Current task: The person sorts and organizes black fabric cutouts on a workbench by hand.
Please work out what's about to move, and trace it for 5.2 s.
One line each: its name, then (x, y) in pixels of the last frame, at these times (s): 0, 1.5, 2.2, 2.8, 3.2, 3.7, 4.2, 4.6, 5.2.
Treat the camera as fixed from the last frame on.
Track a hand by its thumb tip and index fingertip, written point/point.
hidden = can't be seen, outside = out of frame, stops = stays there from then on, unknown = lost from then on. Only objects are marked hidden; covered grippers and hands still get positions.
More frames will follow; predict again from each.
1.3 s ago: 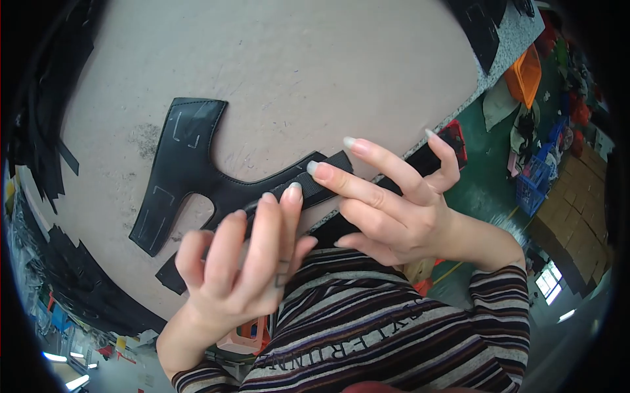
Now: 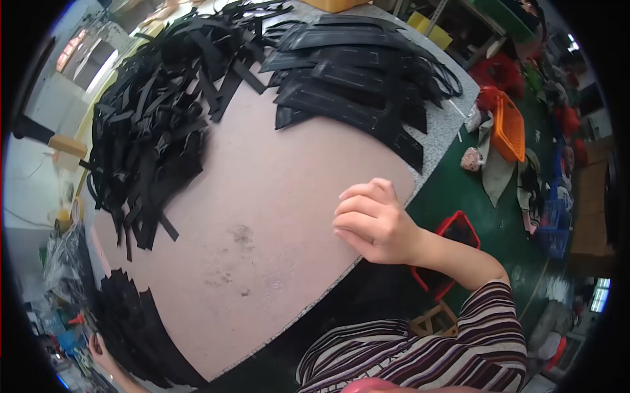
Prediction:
black webbing strap with buckle: hidden (202, 213) (299, 332) (282, 280) (284, 279) (283, 279) (270, 283) (278, 281) (299, 279)
left hand: (95, 334)/(91, 332) (186, 223)/(177, 223) (283, 344)/(276, 344) (267, 294)/(261, 299) (261, 299)/(252, 304) (241, 313)/(236, 319) (230, 329)/(227, 336) (221, 345)/(214, 351) (243, 340)/(234, 326)
right hand: (348, 225)/(347, 221) (223, 207)/(212, 193) (313, 332)/(311, 317) (303, 266)/(304, 254) (303, 298)/(302, 296) (289, 297)/(269, 296) (287, 303)/(257, 303) (271, 324)/(233, 324) (292, 317)/(279, 296)

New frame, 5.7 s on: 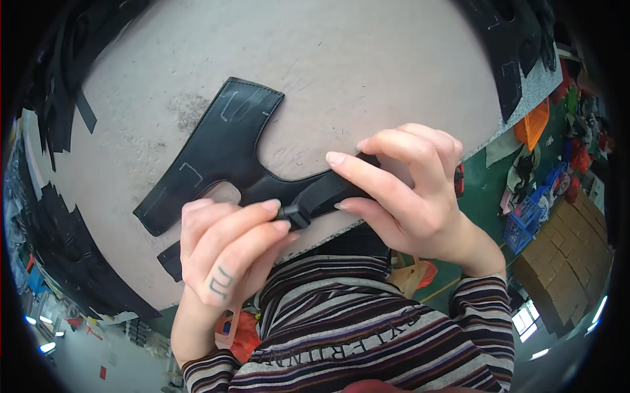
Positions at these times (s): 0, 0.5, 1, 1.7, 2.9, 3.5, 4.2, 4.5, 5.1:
black H-shaped fabric cutout: hidden hidden hidden hidden hidden outside (174, 333) stops
black webbing strap with buckle: hidden hidden hidden hidden hidden hidden (91, 7) hidden (208, 339)
left hand: (287, 232)/(278, 221) (284, 228)/(292, 216) (277, 224)/(312, 211) (322, 226)/(323, 193) unknown
right hand: (352, 203)/(348, 171) (364, 200)/(377, 186) (373, 183)/(387, 172) (391, 197)/(408, 194) (422, 185)/(423, 175) (500, 9)/(526, 2) unknown

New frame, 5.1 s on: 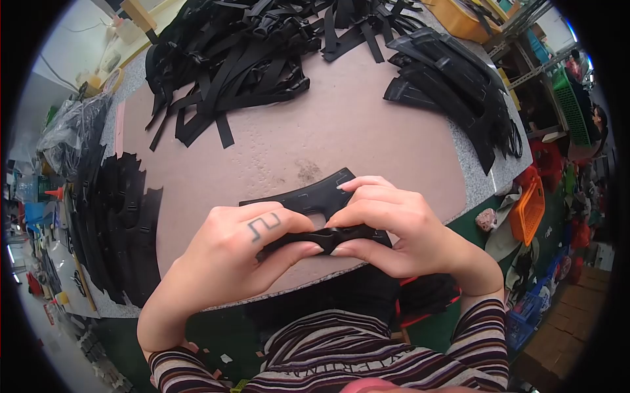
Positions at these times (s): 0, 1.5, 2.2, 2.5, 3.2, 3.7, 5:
black H-shaped fabric cutout: (333, 204) (333, 204) (333, 204) (333, 204) (333, 204) (278, 212) (330, 219)
black webbing strap with buckle: (330, 238) (330, 242) (333, 236) (328, 238) (309, 236) (315, 236) (342, 242)
left hand: (312, 247)/(307, 228) (306, 245)/(297, 245) (265, 248)/(255, 249) (244, 257)/(233, 259) (218, 256)/(208, 266) (232, 281)/(229, 276) (342, 259)/(345, 235)
right hand: (338, 252)/(336, 227) (334, 269)/(337, 263) (310, 272)/(305, 241) (301, 268)/(290, 244) (276, 287)/(242, 252) (281, 282)/(273, 244) (376, 250)/(386, 245)

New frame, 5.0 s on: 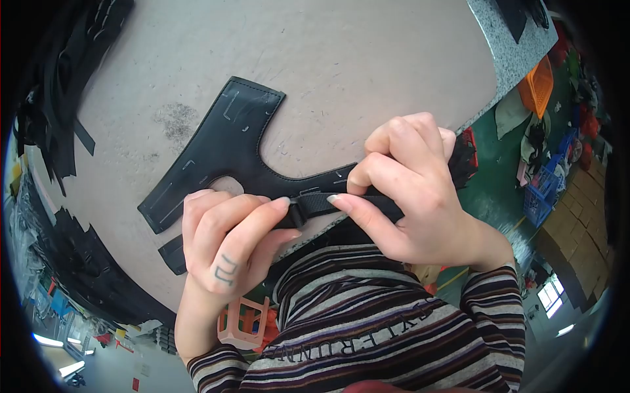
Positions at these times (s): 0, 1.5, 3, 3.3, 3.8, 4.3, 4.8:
black H-shaped fabric cutout: hidden hidden hidden hidden (263, 225) (246, 161) (246, 161)
left hand: (296, 232)/(279, 205) (329, 231)/(321, 194) (65, 277)/(58, 272) (58, 303)/(48, 298) (23, 205)/(18, 196) (47, 148)/(38, 131) (117, 307)/(109, 305)
right hand: (350, 201)/(366, 194) (366, 227)/(370, 206) (400, 178)/(409, 174) unknown

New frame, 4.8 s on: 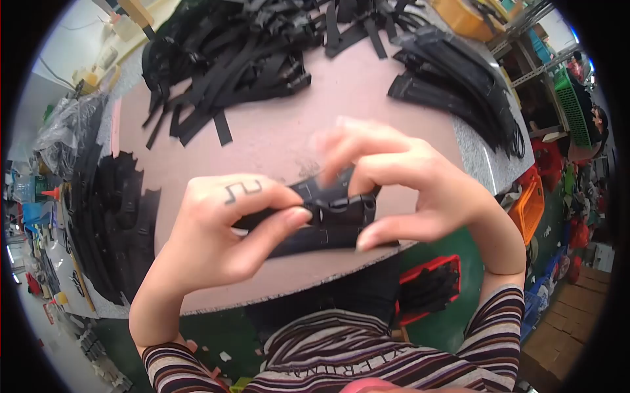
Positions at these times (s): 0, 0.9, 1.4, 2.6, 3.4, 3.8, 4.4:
black webbing strap with buckle: (330, 206) (341, 267) (339, 232) (334, 229) (316, 229) (332, 231) (339, 233)
left hand: (291, 215)/(289, 211) (310, 264)/(302, 263) (312, 237)/(304, 237) (264, 242)/(252, 247) (231, 252)/(222, 263) (245, 290)/(237, 289) (241, 271)/(239, 248)
right hand: (358, 236)/(366, 197) (364, 267)/(368, 267) (364, 232)/(381, 221) (312, 262)/(304, 238) (298, 282)/(271, 241) (278, 281)/(242, 248) (328, 278)/(324, 250)

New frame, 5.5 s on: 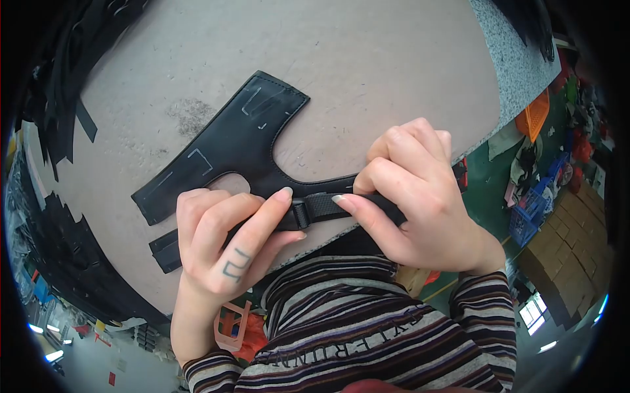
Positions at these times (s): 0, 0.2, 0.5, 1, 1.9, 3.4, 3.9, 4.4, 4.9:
black H-shaped fabric cutout: (259, 173) (259, 173) (259, 173) (259, 173) (271, 157) hidden hidden hidden hidden
black webbing strap with buckle: (285, 214) (279, 212) (275, 214) (273, 211) (275, 225) hidden hidden hidden hidden
black H-shaped fabric cutout: hidden hidden hidden hidden hidden hidden (235, 196) (234, 224) (234, 224)
black webbing strap with buckle: hidden hidden hidden hidden hidden hidden hidden (143, 281) (277, 320)
left hand: (300, 234)/(283, 194) (308, 237)/(311, 213) (313, 232)/(318, 209) (322, 230)/(322, 204) (205, 170)/(167, 155) (85, 275)/(69, 269) unknown
right hand: (353, 203)/(371, 195) (351, 202)/(372, 193) (379, 209)/(402, 199) (380, 202)/(406, 199) (381, 229)/(385, 208) unknown

